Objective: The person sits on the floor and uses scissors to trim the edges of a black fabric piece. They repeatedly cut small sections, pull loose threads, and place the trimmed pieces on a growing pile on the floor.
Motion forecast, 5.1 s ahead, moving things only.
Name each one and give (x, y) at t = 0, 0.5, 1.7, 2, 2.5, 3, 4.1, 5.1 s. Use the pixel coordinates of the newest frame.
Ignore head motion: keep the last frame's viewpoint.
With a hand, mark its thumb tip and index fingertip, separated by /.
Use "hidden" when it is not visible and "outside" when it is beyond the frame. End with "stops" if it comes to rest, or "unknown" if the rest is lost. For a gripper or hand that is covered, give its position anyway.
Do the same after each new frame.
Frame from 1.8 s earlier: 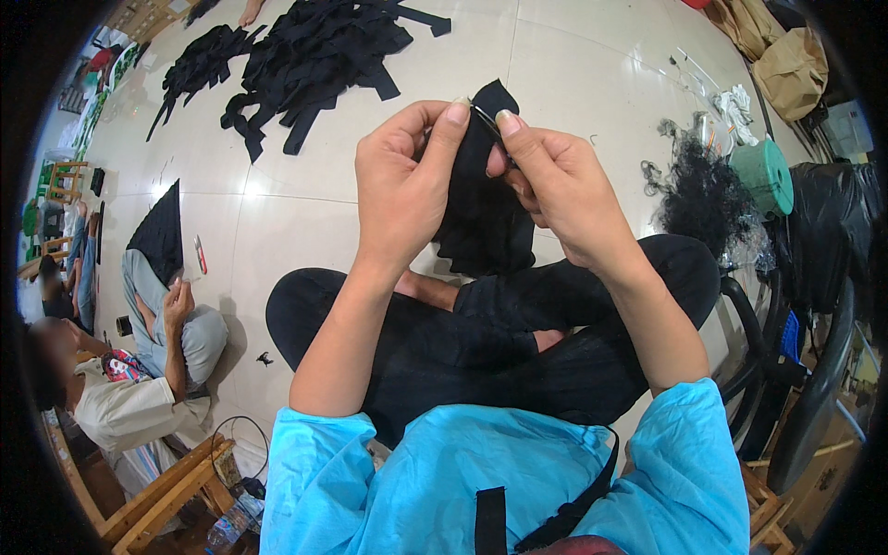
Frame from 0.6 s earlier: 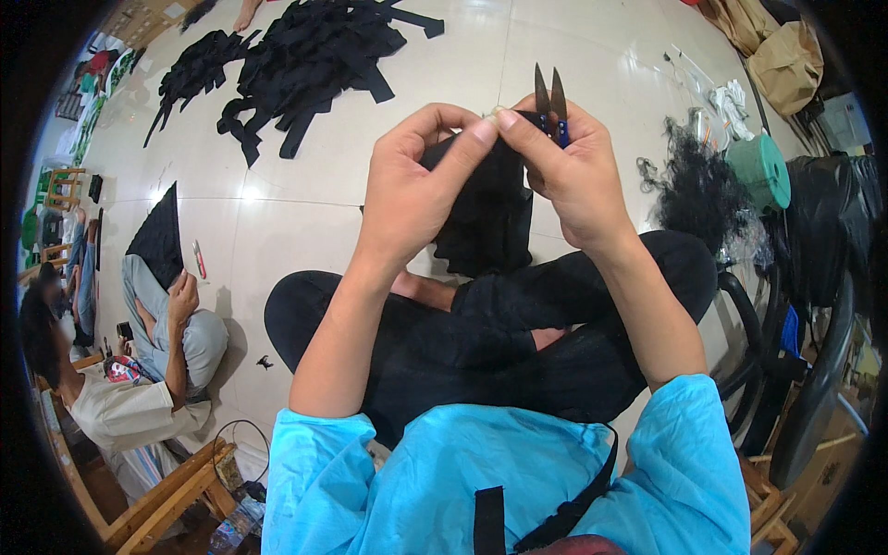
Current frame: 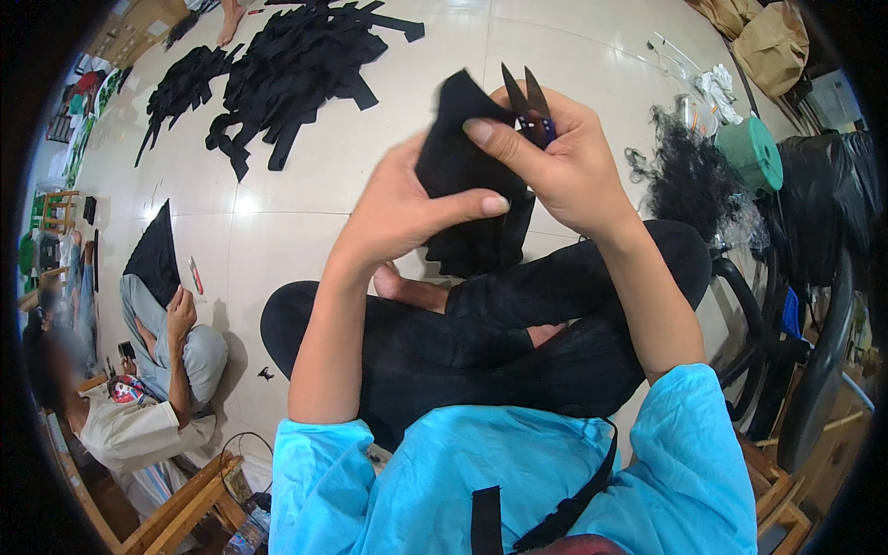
black fabric piece: (472, 169) (444, 162) (438, 170) (438, 172) (440, 176) (436, 170) (383, 145) (469, 195)
blue-handled thread snips: (533, 114) (520, 114) (471, 133) (470, 135) (461, 131) (498, 145) (537, 91) (559, 116)
left hand: (498, 190)/(478, 161) (418, 125)/(443, 114) (429, 114)/(433, 107) (432, 117)/(434, 109) (437, 121)/(441, 110) (416, 113)/(425, 96) (295, 97)/(282, 75) (438, 164)/(443, 173)
right hand: (477, 127)/(473, 122) (476, 130)/(487, 149) (481, 122)/(477, 169) (481, 127)/(479, 172) (472, 128)/(479, 175) (470, 173)/(476, 173) (499, 114)/(489, 105) (538, 163)/(530, 144)

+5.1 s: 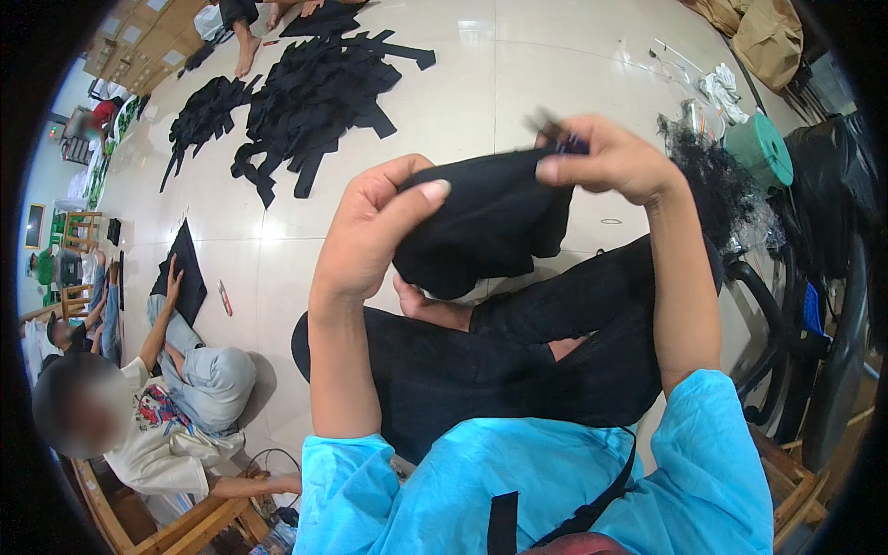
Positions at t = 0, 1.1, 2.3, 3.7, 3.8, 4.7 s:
black fabric piece: (481, 216) (460, 213) (461, 217) (475, 228) (471, 224) (485, 174)
blue-handled thread snips: (561, 136) (483, 198) (485, 185) (490, 348) (482, 356) (579, 98)
left hand: (450, 190)/(456, 198) (431, 151)/(456, 154) (438, 148)/(459, 157) (454, 164)/(472, 173) (449, 161)/(471, 172) (496, 216)/(486, 213)
right hand: (544, 182)/(536, 164) (480, 155)/(462, 206) (482, 147)/(474, 193) (498, 372)/(488, 361) (499, 383)/(488, 369) (537, 107)/(539, 111)

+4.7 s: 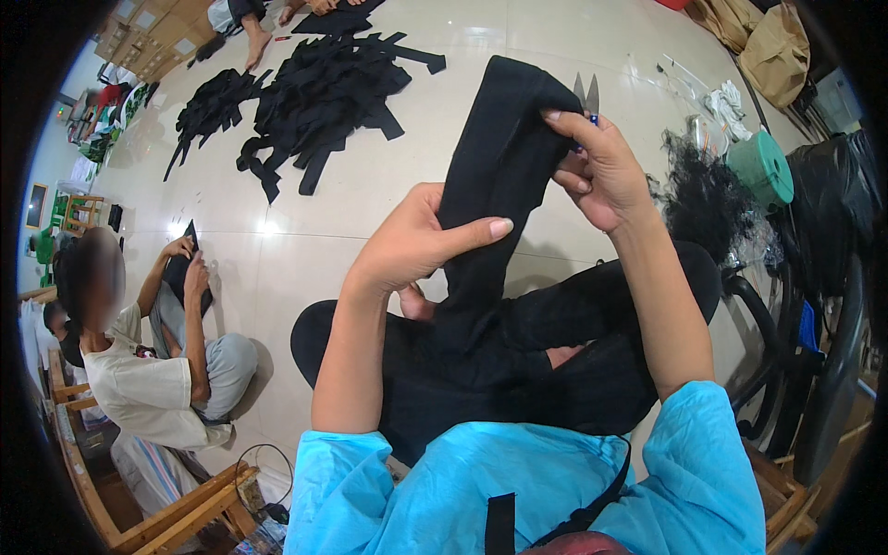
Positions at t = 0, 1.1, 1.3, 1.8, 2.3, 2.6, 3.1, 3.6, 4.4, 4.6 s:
black fabric piece: (494, 180) (473, 245) (473, 237) (472, 235) (483, 227) (442, 234) (455, 210) (472, 223) (476, 239) (476, 242)
blue-handled thread snips: (588, 111) (497, 203) (497, 196) (511, 180) (525, 180) (463, 267) (504, 205) (547, 141) (532, 153) (542, 150)
left hand: (503, 222)/(493, 219) (452, 158)/(470, 169) (455, 153)/(472, 168) (454, 152)/(468, 160) (438, 144)/(465, 151) (461, 173)/(467, 194) (431, 162)/(458, 157) (470, 157)/(472, 151) (477, 169)/(475, 167) (480, 168)/(480, 171)
right hand: (548, 118)/(550, 122) (495, 160)/(481, 215) (495, 152)/(481, 205) (507, 141)/(494, 182) (490, 187)/(484, 169) (491, 258)/(455, 247) (485, 238)/(476, 206) (494, 171)/(505, 163) (493, 164)/(494, 162) (496, 166)/(499, 160)

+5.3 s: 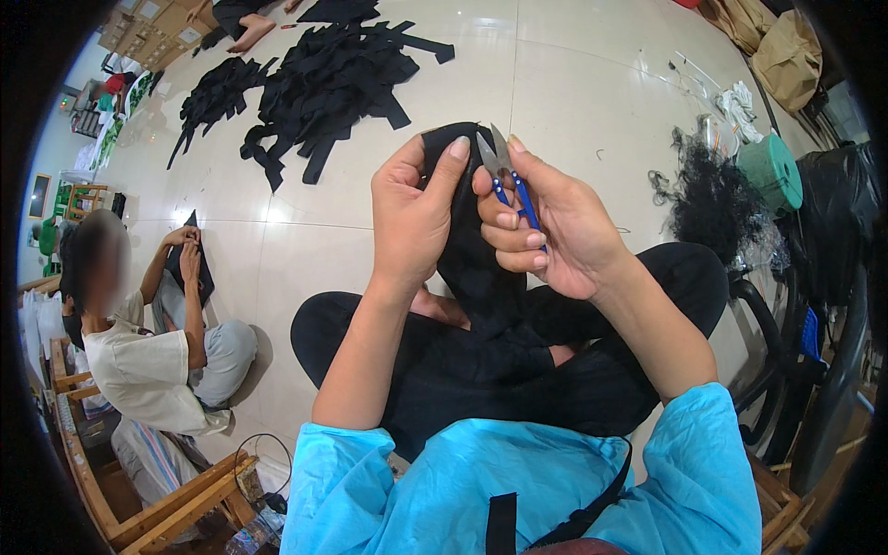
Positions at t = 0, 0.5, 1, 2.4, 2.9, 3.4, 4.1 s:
black fabric piece: (470, 233) (477, 237) (482, 225) (490, 239) (488, 244) (485, 240) (497, 246)
blue-handled thread snips: (508, 183) (515, 184) (553, 152) (541, 121) (564, 139) hidden hidden
left hand: (462, 142)/(476, 144) (480, 152)/(486, 148) (461, 143)/(470, 139) (469, 159)/(472, 161) (484, 162)/(489, 167) (491, 161)/(497, 174) (506, 172)/(506, 186)
right hand: (523, 143)/(486, 190) (527, 140)/(502, 183) (561, 116)/(527, 148) (540, 133)/(548, 135) (548, 144)/(554, 137) (532, 165)/(519, 166) (537, 195)/(532, 198)

